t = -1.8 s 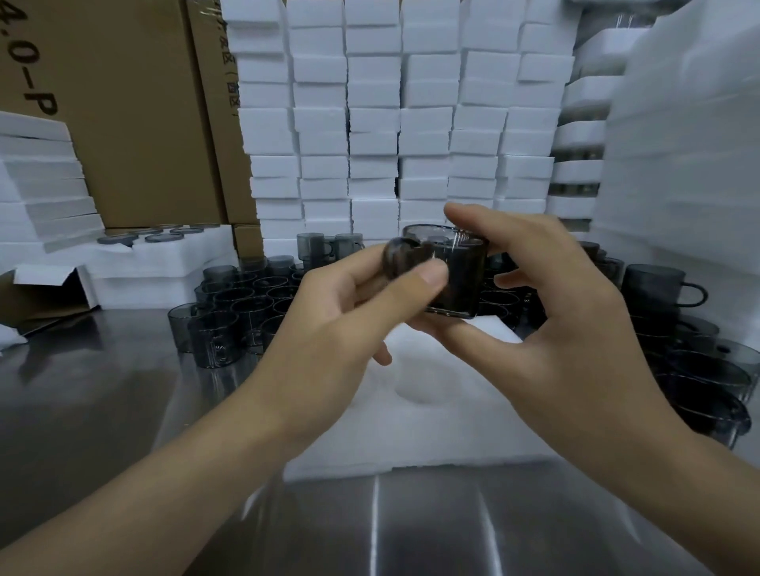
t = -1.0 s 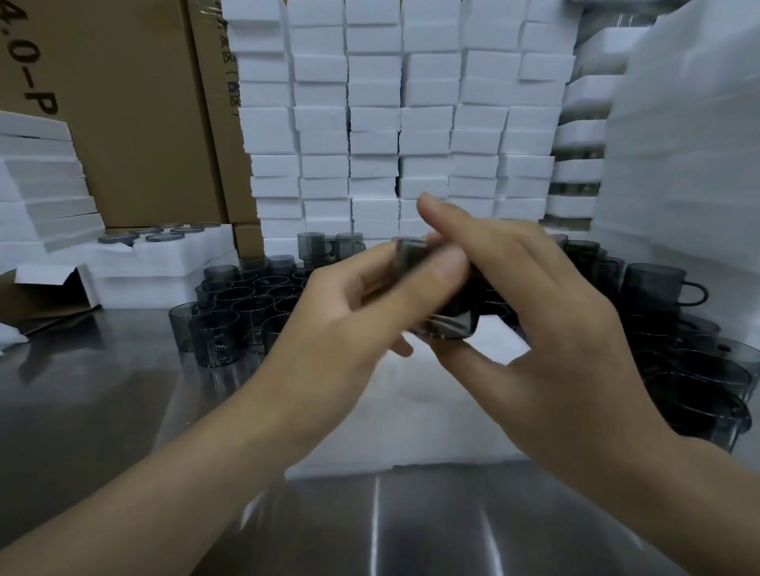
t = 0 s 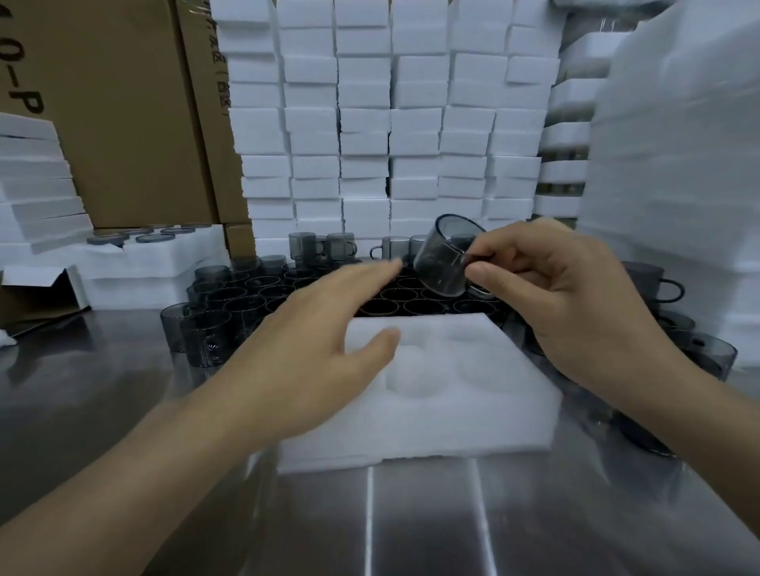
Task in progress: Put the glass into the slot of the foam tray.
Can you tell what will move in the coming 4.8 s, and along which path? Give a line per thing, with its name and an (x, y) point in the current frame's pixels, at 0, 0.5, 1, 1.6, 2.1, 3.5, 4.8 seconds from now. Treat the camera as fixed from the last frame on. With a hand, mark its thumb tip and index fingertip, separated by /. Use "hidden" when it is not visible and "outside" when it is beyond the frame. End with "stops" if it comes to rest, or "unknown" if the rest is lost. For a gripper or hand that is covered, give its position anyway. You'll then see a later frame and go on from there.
smoky gray glass cup with handle: (448, 255) (466, 313) (471, 321) (470, 327) (467, 334) (473, 332) (473, 332)
smoky gray glass cup with handle: hidden hidden hidden hidden hidden (554, 238) (400, 244)
left hand: (402, 324)/(405, 251) (379, 368)/(415, 341) (385, 369)/(421, 347) (386, 369)/(424, 339) (385, 368)/(424, 334) (396, 355)/(424, 345) (397, 283)/(361, 181)
right hand: (472, 273)/(464, 268) (469, 312)/(464, 310) (469, 322)/(466, 329) (463, 342)/(456, 300) (452, 332)/(457, 319) (557, 249)/(552, 243) (475, 244)/(472, 211)

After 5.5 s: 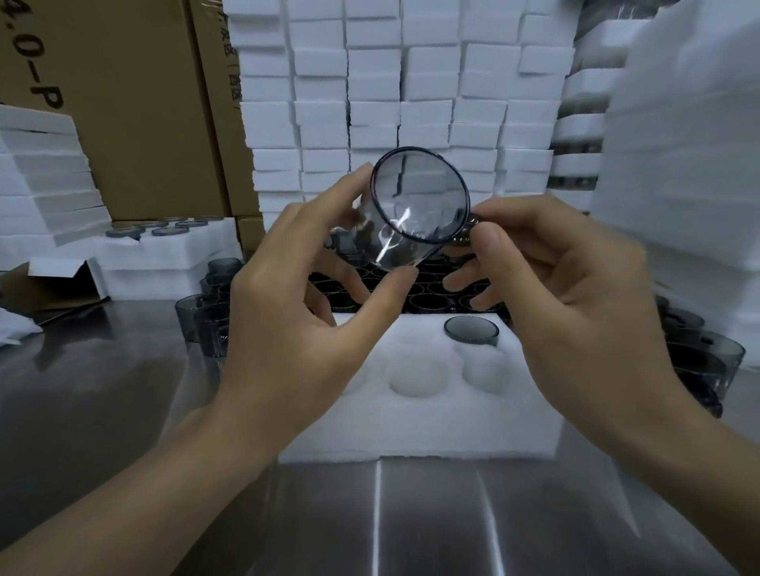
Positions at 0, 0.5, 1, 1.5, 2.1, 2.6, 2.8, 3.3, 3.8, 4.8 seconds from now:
smoky gray glass cup with handle: (411, 208) (421, 240) (394, 219) (430, 235) (424, 253) (440, 270) (438, 265) (431, 247) (420, 267) (406, 278)
left hand: (400, 265)/(364, 169) (430, 295)/(391, 187) (410, 258)/(366, 176) (375, 301)/(393, 204) (394, 248)/(386, 225) (374, 216)/(430, 246) (404, 268)/(432, 269) (386, 249)/(438, 251) (394, 235)/(431, 252) (403, 305)/(386, 232)
right hand: (483, 236)/(468, 225) (484, 240)/(458, 246) (474, 227)/(437, 223) (432, 284)/(456, 208) (419, 303)/(446, 229) (432, 315)/(452, 228) (427, 313)/(452, 230) (423, 294)/(453, 236) (426, 320)/(445, 226) (449, 295)/(441, 279)

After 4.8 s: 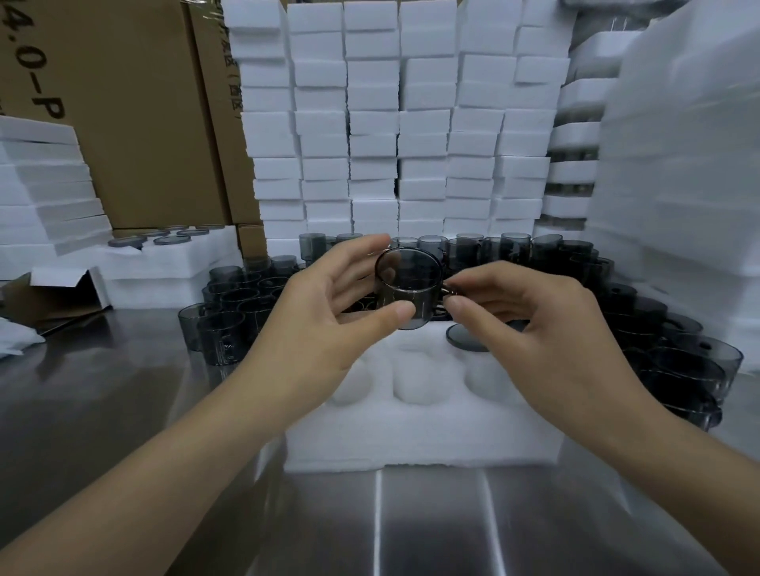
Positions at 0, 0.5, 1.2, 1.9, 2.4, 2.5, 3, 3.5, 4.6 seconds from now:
smoky gray glass cup with handle: (408, 287) (416, 321) (410, 320) (409, 327) (409, 334) stops
left hand: (406, 315)/(388, 242) (401, 323)/(412, 268) (381, 346)/(406, 265) (381, 344)/(401, 283) (382, 344)/(403, 302) (382, 345)/(403, 307) (386, 340)/(399, 298) (379, 333)/(397, 311) (395, 341)/(407, 318)
right hand: (452, 304)/(443, 288) (440, 329)/(463, 335) (434, 341)/(442, 329) (441, 339)/(439, 337) (439, 347)/(430, 345) (438, 350)/(427, 353) (444, 331)/(435, 339) (572, 299)/(569, 283) (521, 332)/(503, 322)

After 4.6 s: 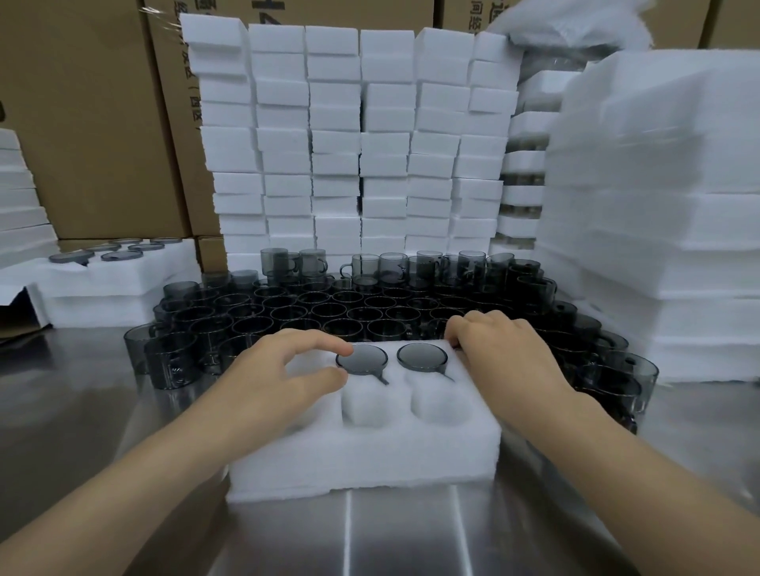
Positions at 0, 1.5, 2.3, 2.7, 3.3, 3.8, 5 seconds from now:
smoky gray glass cup with handle: hidden (338, 295) (349, 271) (373, 259) (357, 271) (371, 278) (372, 295)
left hand: (344, 364)/(356, 342) (345, 324)/(329, 253) (333, 296)/(304, 216) (333, 334)/(331, 238) (349, 312)/(314, 219) (340, 304)/(344, 236) (328, 309)/(354, 276)
right hand: (470, 351)/(453, 342) (389, 324)/(390, 308) (406, 308)/(403, 271) (430, 271)/(427, 244) (413, 290)/(410, 239) (377, 324)/(395, 239) (375, 341)/(403, 233)

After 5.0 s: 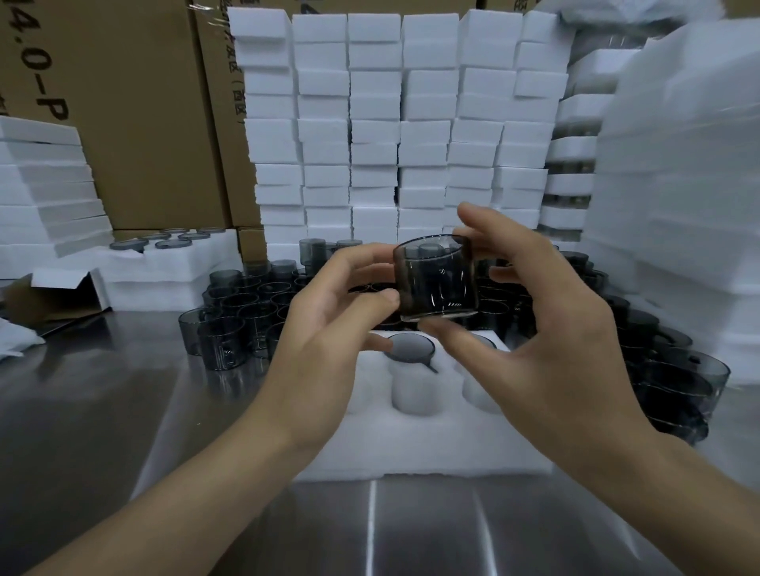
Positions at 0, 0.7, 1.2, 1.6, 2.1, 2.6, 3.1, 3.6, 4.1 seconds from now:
smoky gray glass cup with handle: (435, 278) (409, 287) (380, 282) (348, 331) (344, 334) (346, 342) (344, 349) (354, 345) (354, 345)
left hand: (386, 292)/(410, 260) (360, 285)/(420, 268) (390, 309)/(376, 245) (357, 348)/(362, 296) (348, 355)/(359, 300) (354, 353)/(364, 304) (373, 356)/(367, 328) (329, 287)/(346, 275) (312, 330)/(315, 318)
right hand: (433, 326)/(466, 215) (417, 332)/(435, 251) (449, 332)/(446, 240) (436, 358)/(422, 285) (434, 360)/(422, 293) (432, 360)/(421, 295) (431, 359)/(418, 300) (440, 357)/(431, 347) (444, 356)/(436, 350)

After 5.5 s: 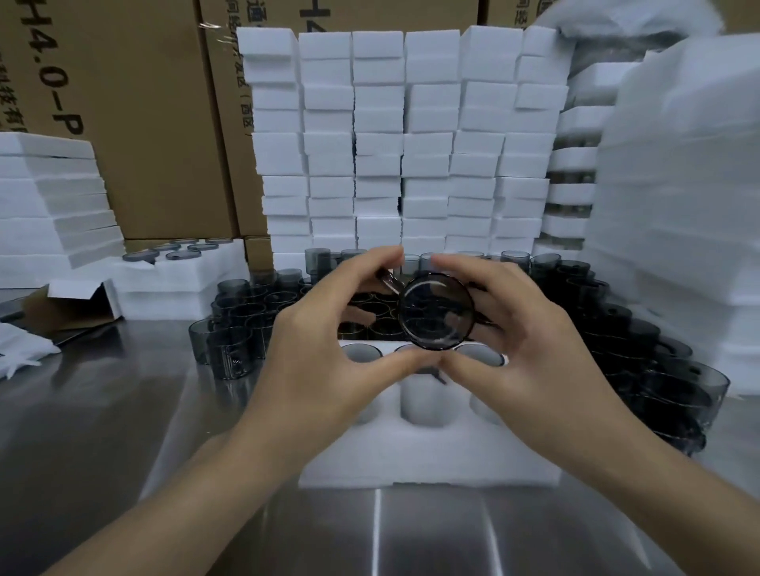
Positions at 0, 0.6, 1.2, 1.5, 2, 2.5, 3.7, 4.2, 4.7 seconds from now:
smoky gray glass cup with handle: (435, 311) (437, 289) (465, 262) (461, 254) (445, 256) (439, 247) (416, 308) (423, 303) (426, 299)
left hand: (440, 350)/(399, 254) (439, 333)/(393, 226) (411, 329)/(386, 216) (412, 328)/(382, 210) (422, 313)/(399, 226) (419, 292)/(373, 198) (391, 339)/(398, 267) (415, 333)/(405, 264) (429, 337)/(410, 255)
right hand: (432, 352)/(435, 261) (449, 329)/(465, 243) (472, 294)/(500, 210) (459, 274)/(475, 202) (505, 254)/(496, 204) (507, 270)/(483, 196) (419, 357)/(440, 256) (430, 347)/(453, 264) (437, 340)/(456, 241)

